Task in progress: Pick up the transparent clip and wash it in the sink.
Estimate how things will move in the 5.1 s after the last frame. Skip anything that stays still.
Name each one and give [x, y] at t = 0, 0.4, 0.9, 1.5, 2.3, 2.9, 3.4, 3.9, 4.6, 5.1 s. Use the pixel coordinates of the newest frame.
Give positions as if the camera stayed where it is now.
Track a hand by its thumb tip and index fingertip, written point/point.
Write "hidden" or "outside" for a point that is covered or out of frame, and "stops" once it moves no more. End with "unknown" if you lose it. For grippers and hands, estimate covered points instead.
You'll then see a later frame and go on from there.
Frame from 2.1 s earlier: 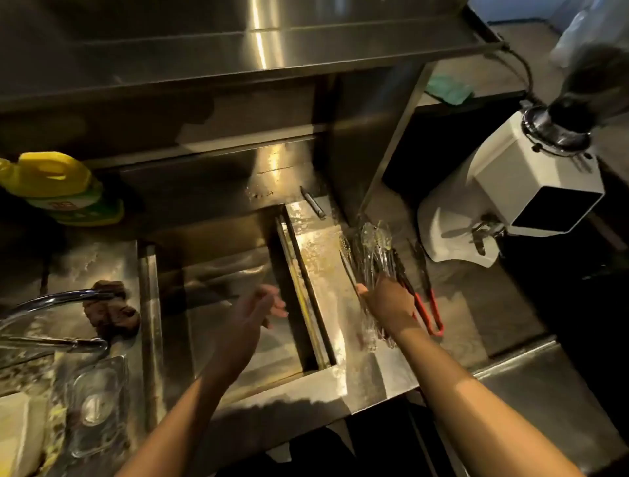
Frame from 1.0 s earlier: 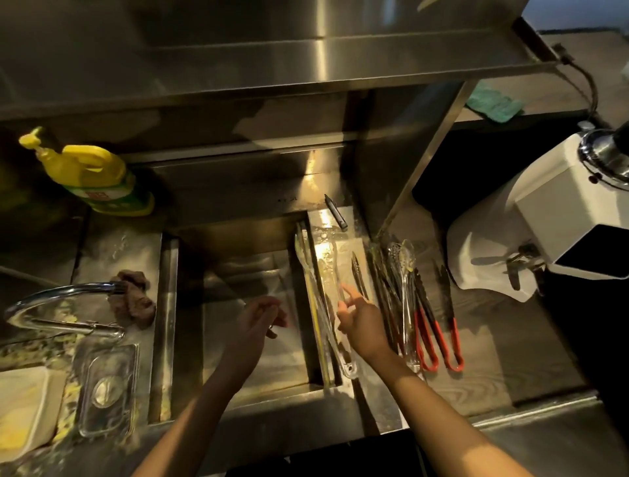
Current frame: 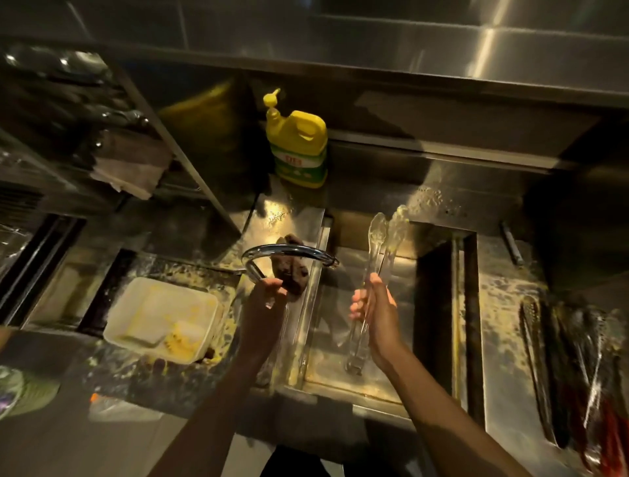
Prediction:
transparent plastic tongs: [371, 290] [366, 286] [359, 283] [366, 291] [399, 314] [369, 305] [354, 302] [364, 299] [383, 300] [360, 301]
brown cloth: [290, 268] [290, 268] [290, 268] [290, 268] [317, 294] [327, 281] [332, 278] [334, 291] [328, 280] [339, 280]
left hand: [283, 289]/[281, 281] [292, 288]/[292, 254] [239, 280]/[233, 273] [254, 282]/[253, 293] [314, 279]/[312, 278] [313, 274]/[334, 272] [334, 259]/[331, 268] [347, 260]/[336, 267] [314, 242]/[311, 267] [348, 267]/[330, 272]
right hand: [370, 278]/[361, 279] [359, 277]/[355, 279] [351, 276]/[347, 279] [358, 283]/[353, 285] [386, 311]/[383, 311] [371, 311]/[368, 306] [350, 298]/[353, 299] [360, 298]/[370, 293] [380, 311]/[395, 288] [350, 303]/[357, 282]

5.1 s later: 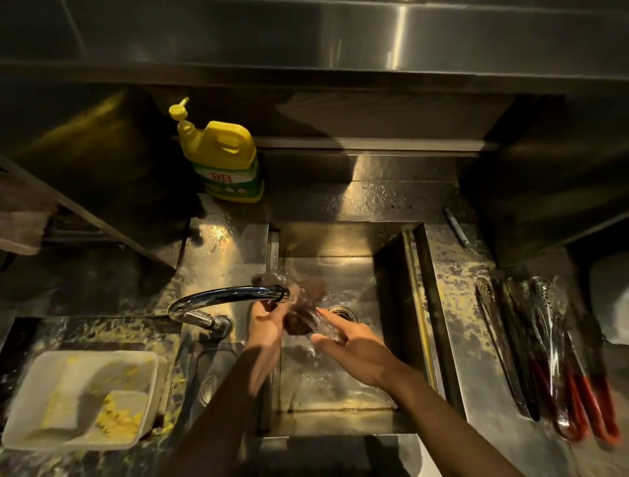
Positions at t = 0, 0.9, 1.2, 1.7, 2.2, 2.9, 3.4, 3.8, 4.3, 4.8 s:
transparent plastic tongs: [322, 327] [331, 333] [329, 330] [326, 329] [344, 334] [338, 328] [346, 325] [325, 333] [337, 318] [344, 329]
brown cloth: [297, 303] [302, 305] [307, 299] [303, 305] [299, 305] [300, 304] [282, 322] [280, 318] [281, 317] [281, 326]
left hand: [302, 290]/[285, 297] [305, 273]/[288, 289] [288, 283]/[296, 286] [311, 275]/[298, 289] [282, 292]/[302, 291] [307, 282]/[299, 288] [284, 311]/[287, 309] [295, 298]/[295, 300] [283, 296]/[264, 300] [283, 326]/[291, 322]
right hand: [311, 333]/[315, 304] [318, 338]/[321, 314] [318, 335]/[315, 322] [319, 340]/[321, 319] [331, 335]/[335, 313] [324, 328]/[323, 314] [341, 334]/[350, 312] [317, 342]/[324, 317] [334, 333]/[341, 301] [337, 341]/[354, 318]

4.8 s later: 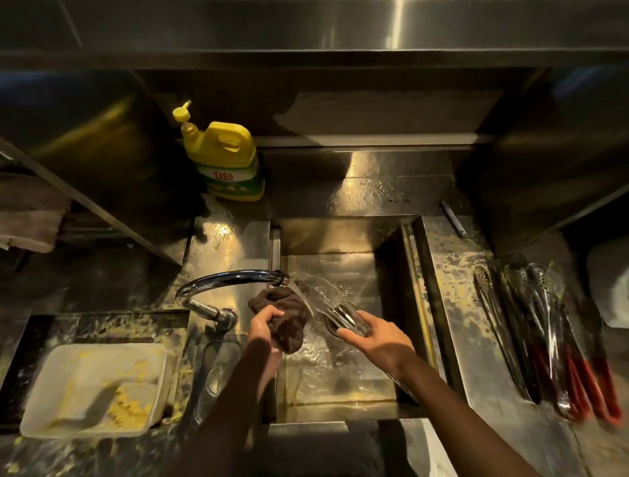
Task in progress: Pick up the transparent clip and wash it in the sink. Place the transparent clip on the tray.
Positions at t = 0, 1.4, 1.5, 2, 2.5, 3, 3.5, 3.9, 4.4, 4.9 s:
transparent plastic tongs: [344, 317] [444, 280] [440, 290] [514, 323] outside hidden hidden hidden hidden hidden
brown cloth: [283, 315] [350, 310] [355, 305] [382, 280] outside outside hidden hidden hidden hidden
left hand: [286, 315]/[292, 311] [372, 291]/[350, 281] [380, 289]/[353, 276] [410, 289]/[395, 268] outside outside unknown
right hand: [338, 327]/[355, 307] [416, 299]/[425, 272] [415, 303]/[419, 281] [466, 316]/[473, 292] outside outside unknown

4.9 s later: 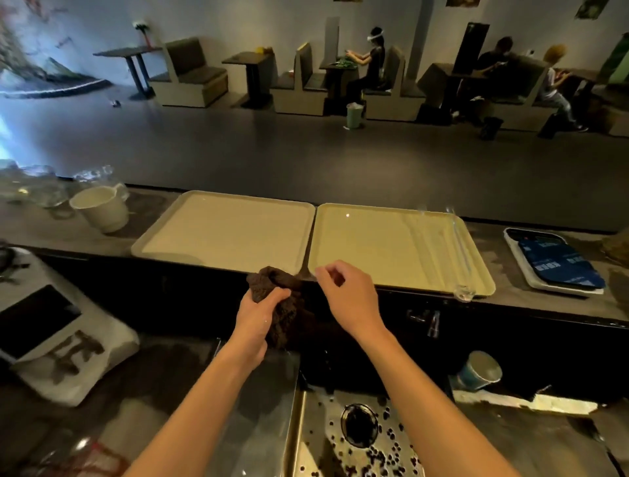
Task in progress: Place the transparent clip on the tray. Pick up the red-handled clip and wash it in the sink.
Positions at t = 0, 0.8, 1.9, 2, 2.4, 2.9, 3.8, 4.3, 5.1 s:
brown cloth: [282, 305] outside outside outside outside outside outside outside hidden
left hand: [288, 287]/[286, 282] outside outside outside outside outside outside outside outside
right hand: [318, 265]/[320, 281] outside outside outside outside outside outside outside outside

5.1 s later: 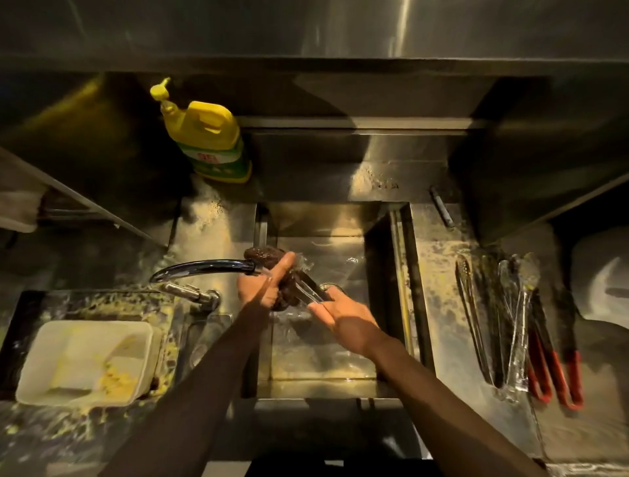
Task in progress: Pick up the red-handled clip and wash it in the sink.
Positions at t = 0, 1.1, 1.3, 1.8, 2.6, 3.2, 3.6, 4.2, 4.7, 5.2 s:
red-handled metal tongs: [319, 298] [330, 297] [308, 303] [310, 308] [318, 311] [312, 295] [323, 297] [319, 299] [318, 299] [332, 298]
brown cloth: [275, 272] [273, 281] [290, 276] [284, 287] [292, 288] [274, 281] [275, 282] [290, 292] [269, 291] [263, 293]
left hand: [294, 255]/[283, 262] [256, 271]/[270, 269] [269, 275]/[279, 272] [288, 270]/[286, 274] [291, 265]/[298, 271] [284, 256]/[276, 262] [293, 269]/[283, 272] [291, 268]/[295, 275] [285, 267]/[276, 271] [265, 275]/[259, 278]
right hand: [312, 309]/[317, 326] [328, 304]/[339, 325] [300, 310]/[302, 335] [308, 311]/[317, 330] [302, 305]/[315, 328] [301, 299]/[327, 320] [311, 308]/[335, 322] [300, 299]/[313, 318] [308, 305]/[330, 323] [326, 308]/[337, 331]

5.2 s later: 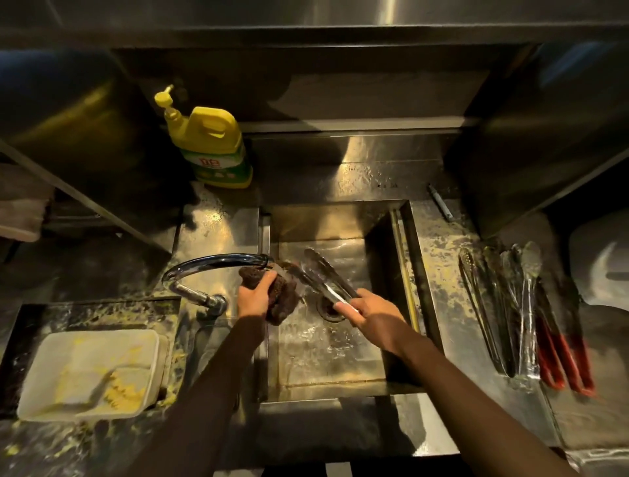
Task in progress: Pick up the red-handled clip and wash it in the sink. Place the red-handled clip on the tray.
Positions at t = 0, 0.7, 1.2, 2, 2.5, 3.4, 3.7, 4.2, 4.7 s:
red-handled metal tongs: [342, 295] [372, 287] [432, 266] outside hidden hidden hidden hidden hidden
brown cloth: [272, 293] [325, 310] [367, 294] outside outside hidden hidden hidden outside
left hand: [273, 275]/[267, 279] [335, 291]/[331, 289] [376, 277]/[369, 269] outside outside unknown
right hand: [337, 304]/[350, 326] [364, 302]/[363, 302] [422, 284]/[415, 285] outside outside unknown

